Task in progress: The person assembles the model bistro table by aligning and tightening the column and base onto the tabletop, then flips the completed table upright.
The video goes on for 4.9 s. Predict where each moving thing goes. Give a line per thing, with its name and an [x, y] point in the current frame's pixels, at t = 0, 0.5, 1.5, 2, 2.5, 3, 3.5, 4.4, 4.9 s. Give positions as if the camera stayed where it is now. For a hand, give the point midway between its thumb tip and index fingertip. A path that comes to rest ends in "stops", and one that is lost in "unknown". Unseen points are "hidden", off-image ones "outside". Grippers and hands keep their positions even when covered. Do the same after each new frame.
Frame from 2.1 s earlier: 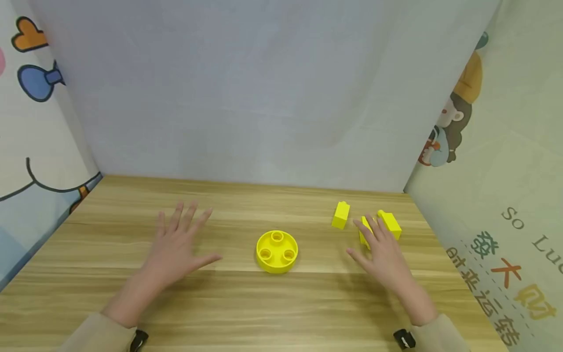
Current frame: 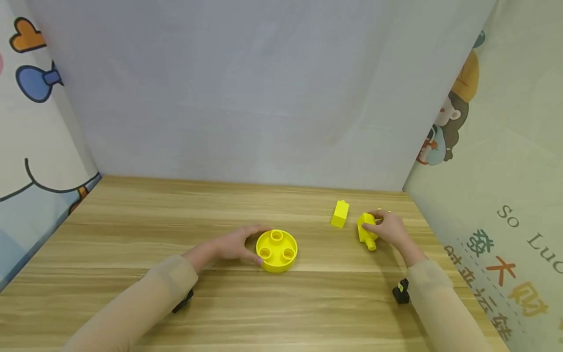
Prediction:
yellow square table leg: [367, 230] [366, 224] [320, 224] [290, 227] [287, 232] [294, 236] [294, 243] [294, 248] [294, 249]
right hand: [357, 216] [357, 210] [319, 211] [290, 220] [285, 224] [291, 229] [290, 236] [287, 245] [288, 237]

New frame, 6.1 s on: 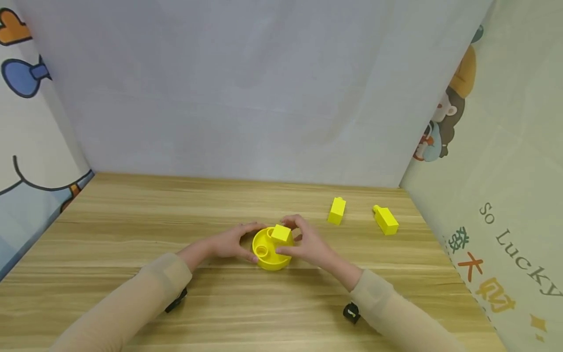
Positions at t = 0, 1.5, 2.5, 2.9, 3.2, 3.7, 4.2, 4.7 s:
yellow square table leg: [281, 239] [291, 238] [292, 246] [292, 247] [292, 247] [291, 244] stops
right hand: [276, 230] [284, 231] [287, 240] [286, 244] [286, 244] [311, 226] [355, 206] [372, 208]

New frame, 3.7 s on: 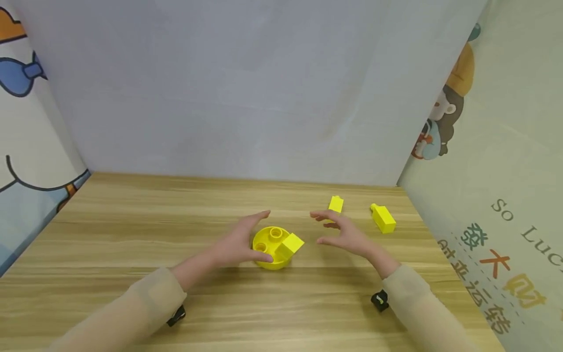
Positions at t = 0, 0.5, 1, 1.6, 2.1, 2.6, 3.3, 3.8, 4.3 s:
yellow square table leg: [289, 246] [289, 246] [288, 241] [280, 241] [272, 240] [265, 242] [259, 238] [258, 234] [257, 232]
yellow square table leg: [383, 218] [383, 218] [380, 213] [380, 214] [374, 204] [360, 197] [324, 209] [299, 226] [295, 228]
left hand: [268, 231] [285, 230] [288, 238] [278, 238] [268, 238] [262, 236] [256, 229] stops
right hand: [308, 225] [353, 204] [370, 207] [373, 209] [367, 200] [353, 197] [321, 208] [297, 222] [292, 222]

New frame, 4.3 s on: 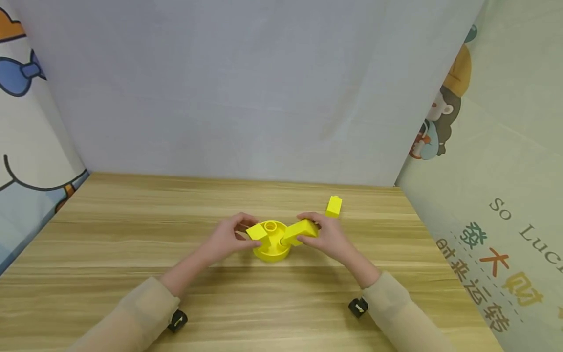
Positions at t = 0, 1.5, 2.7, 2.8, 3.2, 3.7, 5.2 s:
yellow square table leg: [299, 233] [292, 240] [282, 243] [283, 243] [283, 241] [282, 238] [288, 236]
right hand: [294, 225] [289, 230] [278, 237] [280, 236] [279, 232] [275, 229] [282, 224]

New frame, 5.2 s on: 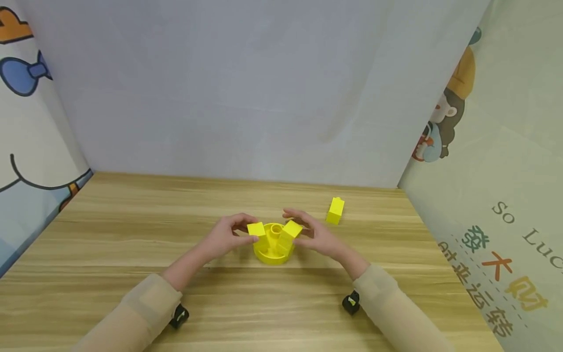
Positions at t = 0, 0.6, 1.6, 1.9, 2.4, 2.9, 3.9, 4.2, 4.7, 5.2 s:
yellow square table leg: [289, 235] [293, 240] [294, 247] [293, 248] [293, 247] [288, 250] [286, 252] [286, 251] [285, 252] [278, 253]
left hand: [257, 227] [257, 227] [260, 232] [260, 232] [259, 231] [258, 227] [280, 249] [283, 247] [281, 249] [273, 251]
right hand: [284, 222] [283, 232] [287, 242] [287, 243] [288, 241] [301, 231] [326, 210] [328, 213] [326, 215] [331, 211]

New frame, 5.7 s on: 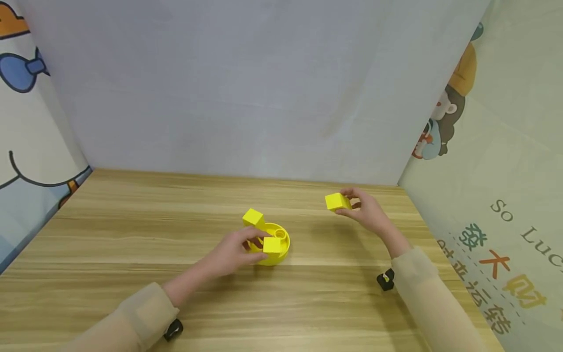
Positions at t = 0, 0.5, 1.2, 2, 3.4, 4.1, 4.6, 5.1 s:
yellow square table leg: [254, 219] [256, 216] [259, 211] [262, 210] [265, 213] [267, 214] [267, 214] [264, 206]
yellow square table leg: [272, 247] [262, 245] [257, 238] [255, 235] [257, 238] [256, 238] [256, 238] [252, 230]
yellow square table leg: [338, 203] [328, 203] [296, 217] [283, 219] [284, 228] [283, 231] [286, 228] [286, 223]
left hand: [266, 243] [258, 238] [253, 229] [253, 227] [259, 233] [259, 234] [259, 233] [255, 225]
right hand: [331, 201] [323, 199] [293, 213] [281, 215] [278, 222] stops

